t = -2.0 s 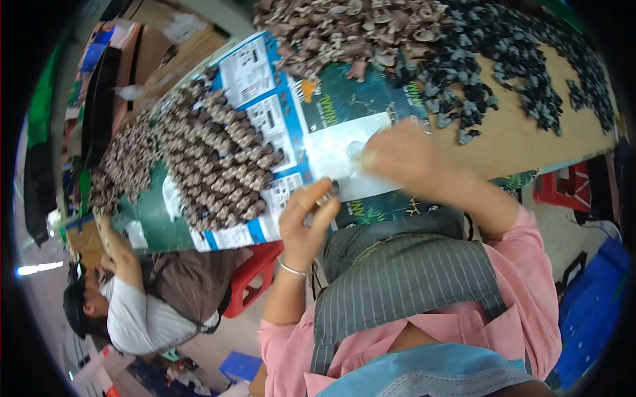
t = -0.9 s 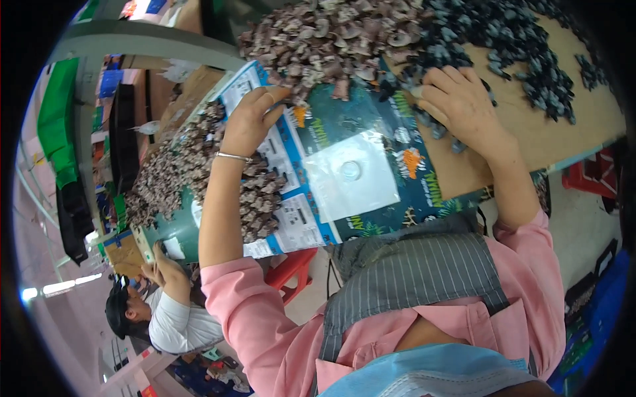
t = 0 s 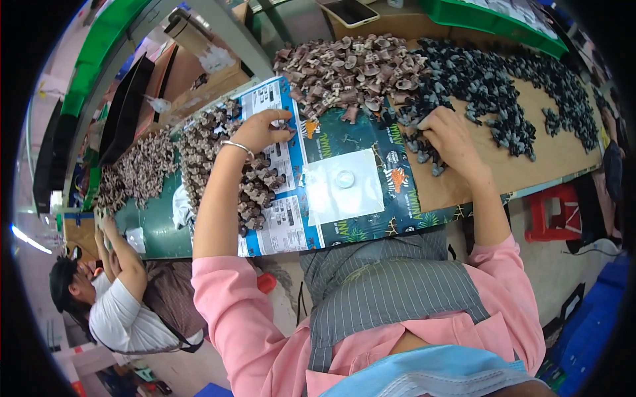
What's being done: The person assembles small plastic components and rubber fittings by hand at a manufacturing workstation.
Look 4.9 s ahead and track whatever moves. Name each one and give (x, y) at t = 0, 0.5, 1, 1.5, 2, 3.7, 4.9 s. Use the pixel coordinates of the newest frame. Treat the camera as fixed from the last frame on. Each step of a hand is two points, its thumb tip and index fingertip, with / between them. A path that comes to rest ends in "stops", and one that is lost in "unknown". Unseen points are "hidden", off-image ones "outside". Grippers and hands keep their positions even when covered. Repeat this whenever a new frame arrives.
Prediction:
brown plastic figure torso: (285, 125) (301, 124) (310, 121) (298, 158) (327, 190) hidden hidden
grey and black figure legs: (414, 130) (346, 167) (342, 173) (343, 170) (349, 167) hidden hidden
left hand: (285, 135)/(289, 116) (296, 136)/(292, 122) (307, 132)/(304, 117) (306, 170)/(298, 144) (331, 205)/(323, 177) (320, 232)/(315, 211) (257, 107)/(255, 100)
right hand: (431, 133)/(427, 125) (359, 173)/(353, 165) (358, 183)/(351, 178) (354, 179)/(352, 168) (364, 172)/(363, 154) (324, 236)/(311, 228) (396, 151)/(400, 143)

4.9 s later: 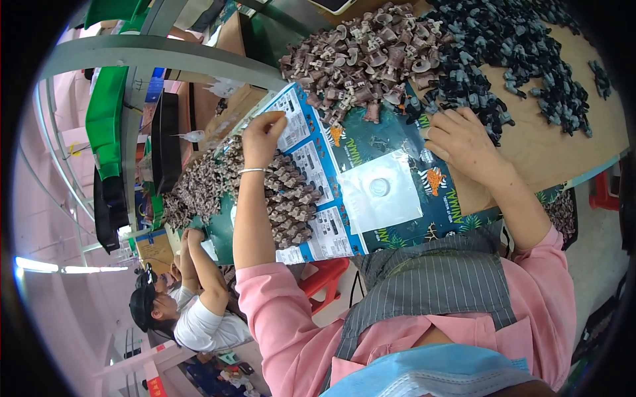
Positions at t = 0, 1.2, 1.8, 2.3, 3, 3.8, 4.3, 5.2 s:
brown plastic figure torso: hidden (308, 101) (307, 122) (329, 174) (355, 202) (371, 192) (344, 210) (292, 153)
grey and black figure legs: hidden hidden (412, 154) (435, 176) (383, 183) (383, 185) (355, 202) hidden
left hand: (283, 121)/(279, 113) (310, 107)/(308, 91) (301, 122)/(302, 109) (324, 187)/(316, 163) (356, 212)/(341, 193) (364, 200)/(360, 179) (353, 216)/(337, 199) (367, 218)/(355, 203)
right hand: (433, 146)/(435, 138) (436, 126)/(427, 115) (419, 154)/(424, 148) (449, 187)/(448, 177) (401, 191)/(390, 186) (399, 193)/(398, 180) (380, 219)/(375, 208) (372, 223)/(357, 209)

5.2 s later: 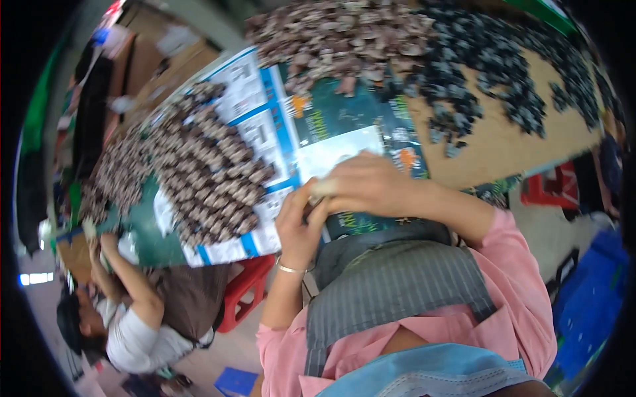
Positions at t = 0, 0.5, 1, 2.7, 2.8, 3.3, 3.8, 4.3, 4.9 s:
brown plastic figure torso: (237, 126) (213, 101) hidden hidden hidden hidden hidden hidden hidden
brown plastic figure torso: hidden hidden hidden (315, 167) (315, 170) (338, 176) (300, 208) (276, 179) (245, 141)
grey and black figure legs: hidden hidden (398, 136) (347, 159) (347, 158) (350, 166) (313, 201) (289, 173) (257, 135)
left hand: (324, 202)/(312, 185) (228, 102)/(217, 89) (264, 100)/(254, 85) (305, 178)/(298, 156) (307, 179)/(298, 157) (334, 186)/(329, 162) (303, 217)/(290, 197) (320, 219)/(312, 207) (259, 141)/(245, 121)
right hand: (337, 206)/(322, 189) (415, 132)/(419, 125) (414, 139)/(410, 127) (361, 170)/(362, 163) (362, 170)/(363, 163) (361, 184)/(358, 170) (339, 215)/(340, 198) (319, 227)/(316, 220) (436, 141)/(439, 127)

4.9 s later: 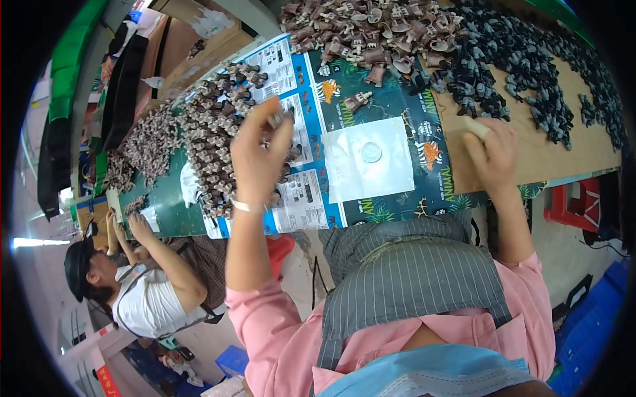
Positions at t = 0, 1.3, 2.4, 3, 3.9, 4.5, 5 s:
brown plastic figure torso: (356, 101) (343, 107) (333, 171) (335, 173) (355, 174) hidden hidden
grey and black figure legs: hidden (473, 149) (414, 129) (372, 150) (372, 168) hidden hidden
left hand: (289, 122)/(277, 102) (343, 116)/(345, 97) (331, 181)/(320, 161) (336, 179)/(327, 163) (355, 182)/(346, 164) (353, 206)/(343, 185) (353, 204)/(347, 185)
right hand: (463, 139)/(466, 125) (475, 162)/(480, 145) (423, 148)/(427, 135) (389, 163)/(392, 155) (373, 187)/(376, 176) (348, 215)/(337, 203) (357, 216)/(343, 205)

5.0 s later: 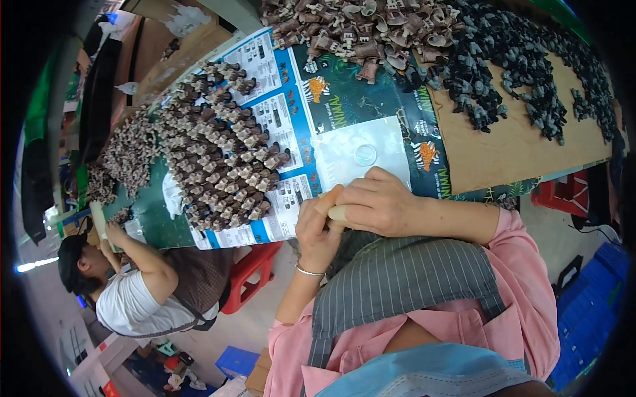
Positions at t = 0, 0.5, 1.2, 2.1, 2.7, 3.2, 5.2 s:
brown plastic figure torso: (369, 70) (369, 70) (365, 65) (312, 99) (311, 178) (308, 183) hidden
grey and black figure legs: hidden hidden hidden hidden (466, 121) (457, 125) (355, 150)
left hand: (345, 206)/(338, 188) (256, 97)/(250, 84) (366, 80)/(367, 69) (306, 105)/(280, 70) (298, 183)/(288, 156) (301, 190)/(286, 162) (337, 163)/(332, 142)
right hand: (351, 220)/(337, 211) (484, 114)/(491, 101) (475, 124)/(476, 107) (473, 121)/(475, 110) (470, 129)/(479, 115) (464, 135)/(470, 129) (360, 182)/(356, 173)

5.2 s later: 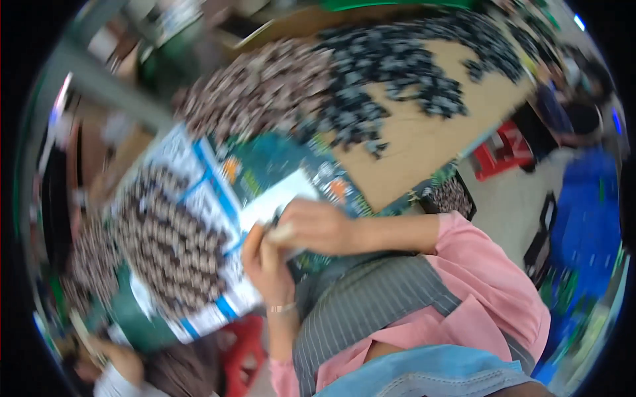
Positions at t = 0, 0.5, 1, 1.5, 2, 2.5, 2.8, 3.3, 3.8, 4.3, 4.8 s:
brown plastic figure torso: hidden hidden hidden hidden hidden hidden hidden hidden (194, 155) (219, 164) (235, 237)
left hand: (267, 234)/(258, 218) (256, 265)/(247, 262) (251, 260)/(247, 261) (227, 246)/(215, 234) (186, 180)/(183, 165) (196, 172)/(191, 156) (186, 184)/(185, 169) (174, 184)/(173, 169) (200, 161)/(197, 146) (222, 172)/(217, 152) (232, 243)/(218, 212)
right hand: (287, 242)/(280, 236) (254, 282)/(250, 272) (249, 273)/(246, 266) (278, 206)/(283, 198) (338, 138)/(342, 124) (367, 133)/(366, 127) (367, 135)/(367, 126) (370, 131)/(368, 123) (367, 132)/(362, 121) (362, 133)/(356, 114) (354, 135)/(340, 124)

